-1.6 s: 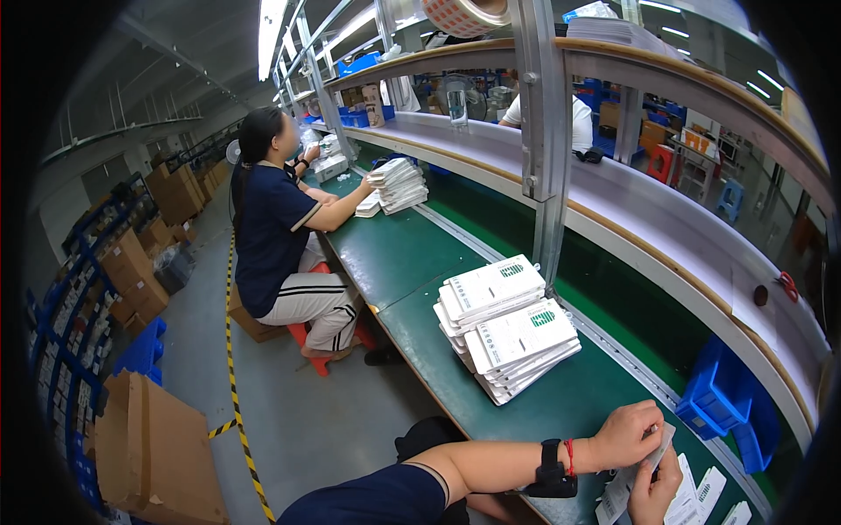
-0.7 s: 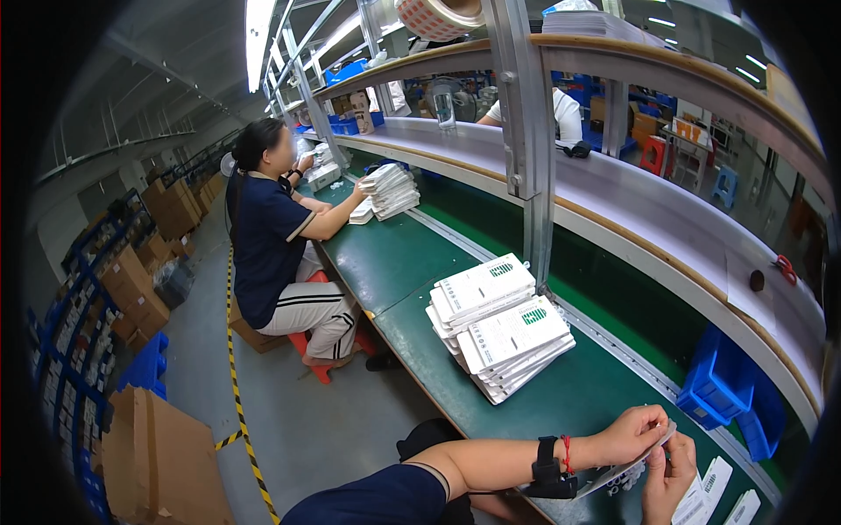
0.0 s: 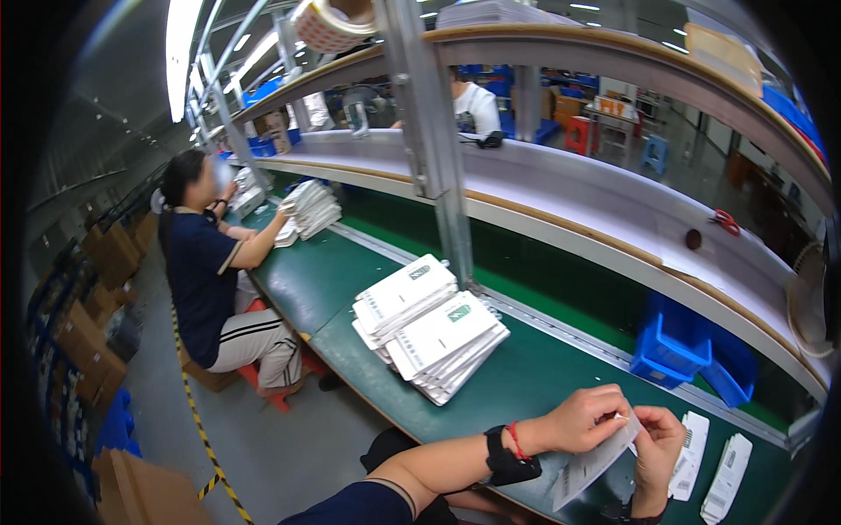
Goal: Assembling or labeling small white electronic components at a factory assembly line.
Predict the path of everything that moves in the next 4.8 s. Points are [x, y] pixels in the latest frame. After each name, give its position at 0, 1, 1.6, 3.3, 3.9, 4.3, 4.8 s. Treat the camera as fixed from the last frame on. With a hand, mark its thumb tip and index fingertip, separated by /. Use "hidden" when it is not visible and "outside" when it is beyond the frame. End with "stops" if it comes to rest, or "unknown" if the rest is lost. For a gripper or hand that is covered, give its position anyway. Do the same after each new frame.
white printed packaging box: [595, 461] [604, 436] [592, 404] [599, 432] [601, 434] [596, 401] [602, 408]
left hand: [621, 422]/[623, 418] [617, 418]/[628, 367] [577, 353]/[628, 361] [598, 439]/[636, 402] [610, 454]/[638, 421] [585, 385]/[632, 373] [604, 381]/[630, 380]
right hand: [629, 424]/[636, 414] [649, 405]/[653, 396] [611, 416]/[616, 407] [616, 434]/[626, 408] [609, 438]/[636, 428] [610, 421]/[608, 422] [607, 424]/[595, 427]

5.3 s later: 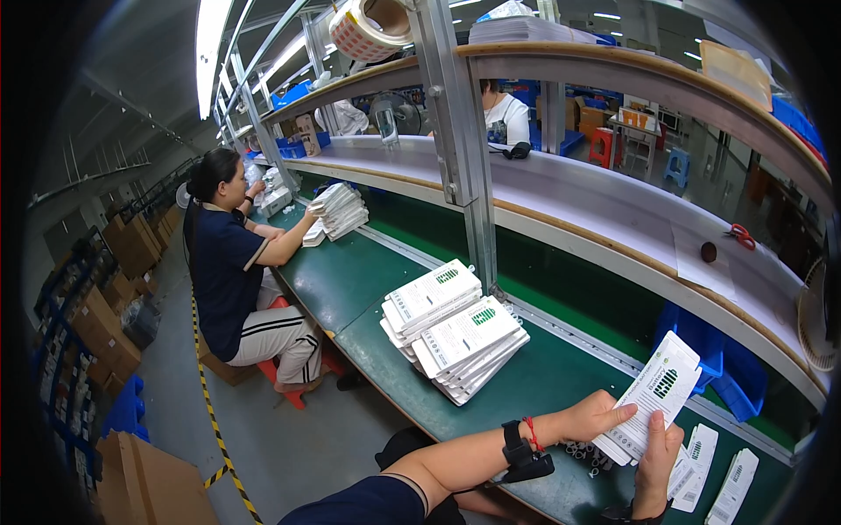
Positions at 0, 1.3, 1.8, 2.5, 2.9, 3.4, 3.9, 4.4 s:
white printed packaging box: [649, 396] [627, 428] [631, 408] [638, 408] [622, 395] [620, 395] [613, 400] [603, 407]
left hand: [634, 410]/[638, 426] [631, 419]/[626, 436] [629, 407]/[628, 424] [626, 409]/[620, 391] [625, 432]/[637, 356] [624, 428]/[638, 364] [620, 424]/[644, 370] [605, 437]/[651, 395]
right hand: [659, 412]/[641, 410] [662, 411]/[642, 416] [640, 416]/[628, 412] [691, 403]/[676, 405] [645, 411]/[638, 405] [649, 411]/[642, 394] [644, 417]/[650, 388] [641, 414]/[643, 408]

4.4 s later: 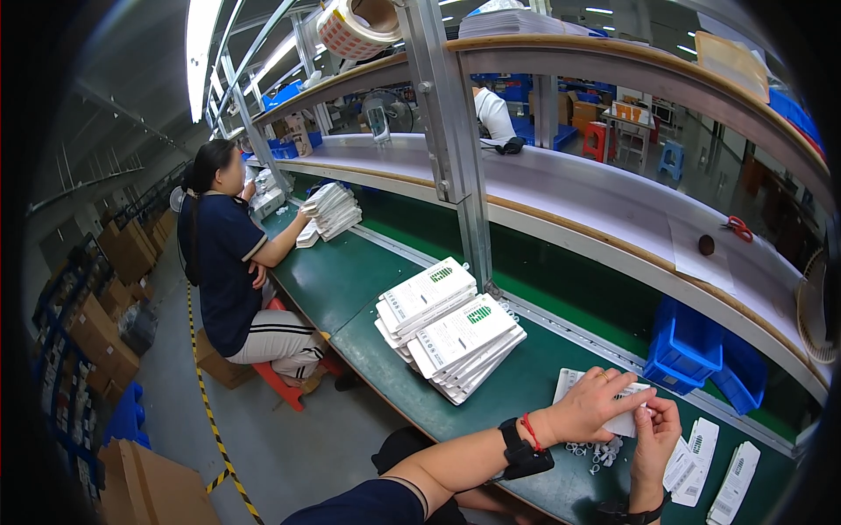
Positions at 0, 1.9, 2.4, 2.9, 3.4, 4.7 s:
white printed packaging box: [605, 402] [474, 327] [459, 321] stops
white printed packaging box: [679, 462] [679, 462] [653, 436] [656, 436] [660, 437] [622, 428]
left hand: [608, 432]/[653, 389] [493, 341]/[475, 309] [600, 412]/[601, 390] [590, 410]/[595, 404] [589, 408]/[588, 407] [610, 403]/[616, 400]
right hand: [643, 408]/[645, 402] [654, 402]/[658, 392] [635, 444]/[668, 404] [640, 437]/[671, 407] [669, 415]/[676, 399] [619, 405]/[621, 401]

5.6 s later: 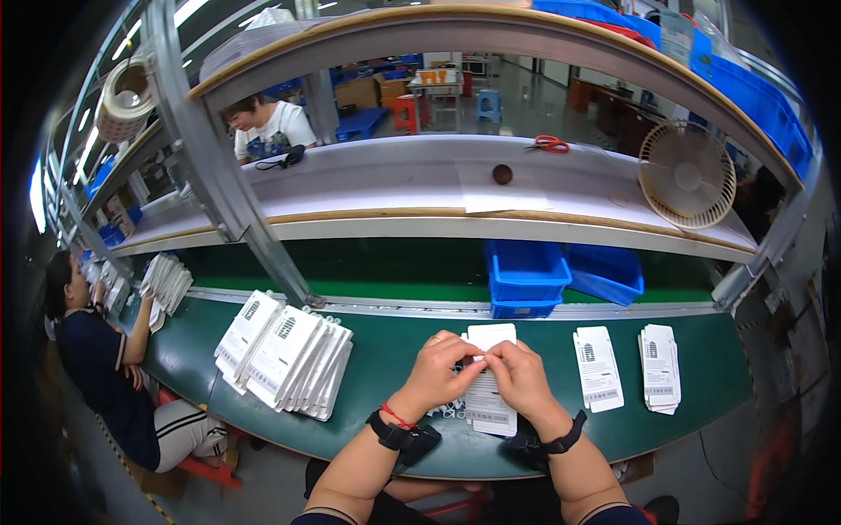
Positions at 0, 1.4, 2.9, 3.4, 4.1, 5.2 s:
white printed packaging box: [491, 381] [479, 393] [487, 409] [465, 377] [454, 372] [467, 384]
small white plastic hanging hook: [478, 358] [462, 350] [488, 351] hidden hidden hidden
left hand: [480, 365]/[477, 356] [466, 352]/[464, 352] [494, 378]/[488, 342] [467, 344]/[455, 321] [409, 345]/[477, 319] [451, 361]/[493, 357]
right hand: [488, 360]/[490, 360] [481, 368]/[474, 353] [493, 362]/[506, 355] [494, 352]/[493, 346] [478, 369]/[474, 378] [475, 382]/[475, 346]

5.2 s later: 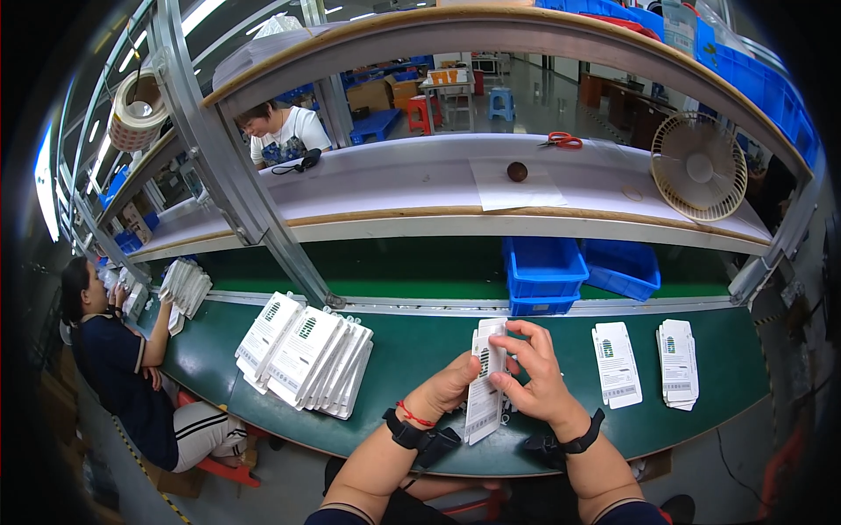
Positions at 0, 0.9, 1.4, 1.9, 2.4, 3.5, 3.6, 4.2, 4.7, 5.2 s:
white printed packaging box: [486, 381] [495, 390] [471, 365] [477, 367] [513, 324] [488, 355] [489, 354] [502, 374] [497, 336] [479, 339]
left hand: [471, 358]/[513, 354] [506, 401]/[524, 354] [445, 361]/[491, 322] [455, 347]/[494, 328] [491, 348]/[504, 365] [476, 342]/[492, 355] [476, 342]/[492, 354] [497, 366]/[508, 376] [502, 370]/[476, 309] [483, 366]/[473, 300]
right hand: [494, 379]/[495, 344] [505, 376]/[519, 356] [488, 375]/[490, 385] [492, 378]/[484, 391] [525, 337]/[508, 345] [496, 378]/[487, 378] [496, 379]/[487, 378] [522, 349]/[509, 362] [505, 348]/[498, 363] [513, 346]/[497, 335]

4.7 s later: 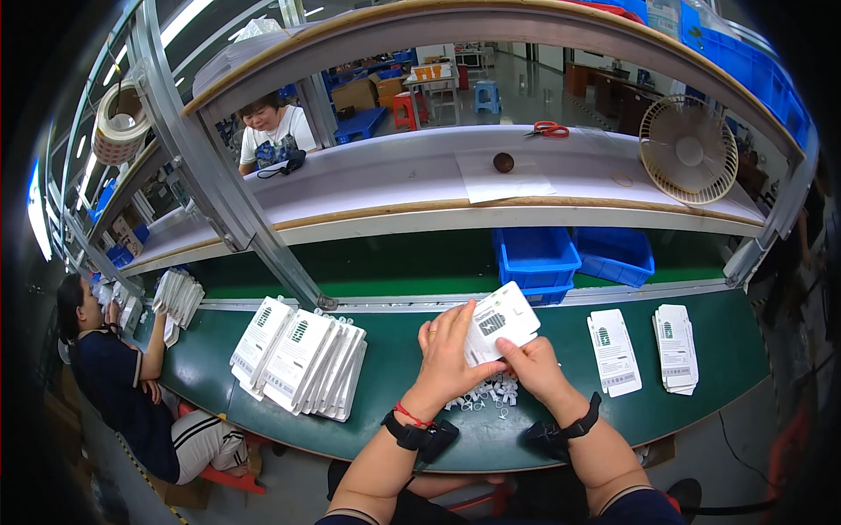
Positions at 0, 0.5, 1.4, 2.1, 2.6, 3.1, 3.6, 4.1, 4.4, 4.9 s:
white printed packaging box: [491, 329] [474, 333] [469, 343] [472, 348] [486, 344] [481, 340] [477, 335] [479, 332] [488, 322] [306, 333]
small white plastic hanging hook: hidden hidden hidden [507, 334] [530, 328] hidden hidden hidden [522, 297] [331, 293]
left hand: [498, 363]/[469, 303] [479, 360]/[465, 295] [484, 365]/[481, 305] [486, 373]/[502, 321] [492, 375]/[484, 313] [482, 367]/[481, 309] [484, 360]/[471, 300] [482, 359]/[470, 301] [498, 352]/[473, 291] [338, 353]/[287, 311]
right hand: [500, 341]/[494, 356] [508, 338]/[491, 328] [500, 345]/[494, 316] [503, 342]/[507, 334] [526, 329]/[527, 330] [520, 334]/[516, 327] [493, 358]/[505, 312] [494, 351]/[508, 308] [515, 336]/[527, 320] [518, 322]/[520, 302]

